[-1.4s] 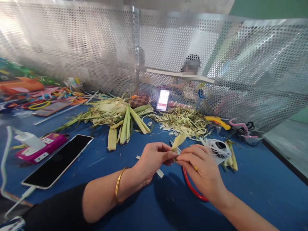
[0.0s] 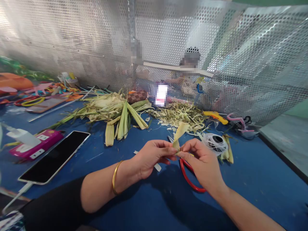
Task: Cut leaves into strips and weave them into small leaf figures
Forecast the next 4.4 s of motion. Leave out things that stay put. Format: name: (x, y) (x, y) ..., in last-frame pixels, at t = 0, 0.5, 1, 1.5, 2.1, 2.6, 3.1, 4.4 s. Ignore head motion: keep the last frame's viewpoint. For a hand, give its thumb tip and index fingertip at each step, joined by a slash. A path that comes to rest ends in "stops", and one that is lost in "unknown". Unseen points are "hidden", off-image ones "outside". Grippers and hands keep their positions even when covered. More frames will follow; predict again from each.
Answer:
pale green husk leaf piece: (179, 135) (177, 137) (185, 144) (187, 154) (183, 146) (176, 137) (183, 138) (179, 137)
right hand: (178, 151)/(182, 153) (180, 152)/(177, 155) (180, 150)/(179, 154) (179, 151)/(184, 147) (178, 150)/(182, 149) (182, 152)/(175, 154) (182, 150)/(180, 153) (183, 152)/(178, 155)

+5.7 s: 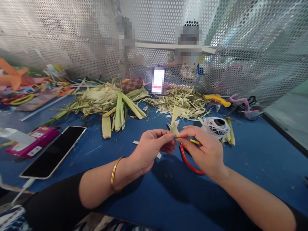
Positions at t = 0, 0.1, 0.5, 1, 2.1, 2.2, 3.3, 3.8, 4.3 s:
pale green husk leaf piece: (175, 123) (174, 123) (180, 125) (185, 131) (179, 127) (182, 130) (180, 129) (176, 126) (181, 128)
right hand: (180, 138)/(177, 139) (180, 137)/(177, 139) (180, 136)/(180, 139) (180, 136)/(183, 136) (180, 137)/(182, 139) (180, 137)/(183, 137) (180, 136)/(181, 137) (181, 136)/(178, 138) (180, 137)/(180, 141)

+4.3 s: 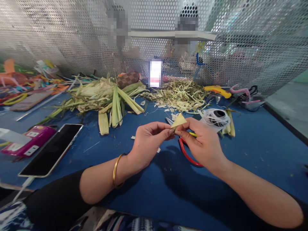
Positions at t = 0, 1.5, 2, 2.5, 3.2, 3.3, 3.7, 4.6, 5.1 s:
pale green husk leaf piece: (178, 121) (173, 123) (176, 125) (172, 123) (174, 125) (175, 125) (178, 128) (172, 124) (174, 129)
right hand: (178, 131)/(178, 135) (177, 131)/(176, 134) (179, 132)/(178, 133) (177, 132)/(174, 133) (177, 131)/(177, 132) (177, 131)/(178, 131) (178, 129)/(181, 126) (177, 131)/(175, 135) (177, 131)/(177, 133)

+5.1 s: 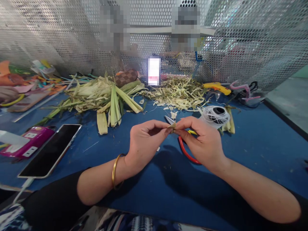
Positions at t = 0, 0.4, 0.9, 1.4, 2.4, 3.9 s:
right hand: (176, 129)/(176, 131) (175, 129)/(179, 127) (175, 128)/(178, 129) (176, 129)/(175, 131) (177, 129)/(175, 129) (174, 129)/(175, 122)

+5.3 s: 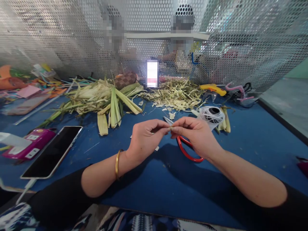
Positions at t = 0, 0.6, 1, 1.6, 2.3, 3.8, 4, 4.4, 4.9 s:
pale green husk leaf piece: (171, 128) (172, 128) (170, 128) (170, 125) (171, 127) (172, 112) (170, 113) (169, 114) hidden
left hand: (169, 128)/(171, 129) (171, 128)/(175, 127) (170, 128)/(174, 130) (173, 126)/(171, 125) (173, 127)/(172, 128) (173, 113)/(173, 117) (173, 111)/(172, 116) (171, 114)/(170, 117) (174, 122)/(172, 126)
right hand: (170, 129)/(172, 129) (169, 128)/(173, 128) (169, 130)/(173, 129) (171, 125)/(174, 125) (167, 130)/(169, 131) (186, 127)/(184, 124) (182, 124)/(181, 124) (183, 123)/(180, 123) (166, 140)/(165, 141)

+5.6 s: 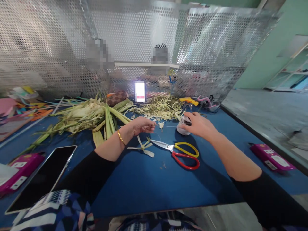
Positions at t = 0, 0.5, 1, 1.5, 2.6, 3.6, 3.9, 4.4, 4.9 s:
pale green husk leaf piece: hidden hidden hidden hidden (167, 132) (147, 109) (140, 103) stops
scissors with red and yellow handles: (177, 151) (176, 151) (189, 150) (186, 138) (192, 151) stops
spool of white string: (184, 126) (191, 122) stops
length of thin white string: (166, 126) (161, 122) (161, 123) (161, 123) (167, 144) (153, 120) (140, 116) stops
left hand: (158, 125)/(156, 126) (154, 123)/(153, 124) (155, 124)/(154, 126) (155, 125)/(154, 126) (169, 131)/(167, 135) (149, 107)/(147, 110) (141, 101)/(141, 105) stops
right hand: (183, 125)/(184, 115) (182, 152)/(178, 143) (190, 158)/(184, 147) (180, 137)/(182, 140) (168, 134)/(165, 132) (161, 127)/(158, 126) (156, 126)/(155, 124) (161, 122)/(158, 120) (157, 118)/(151, 114)

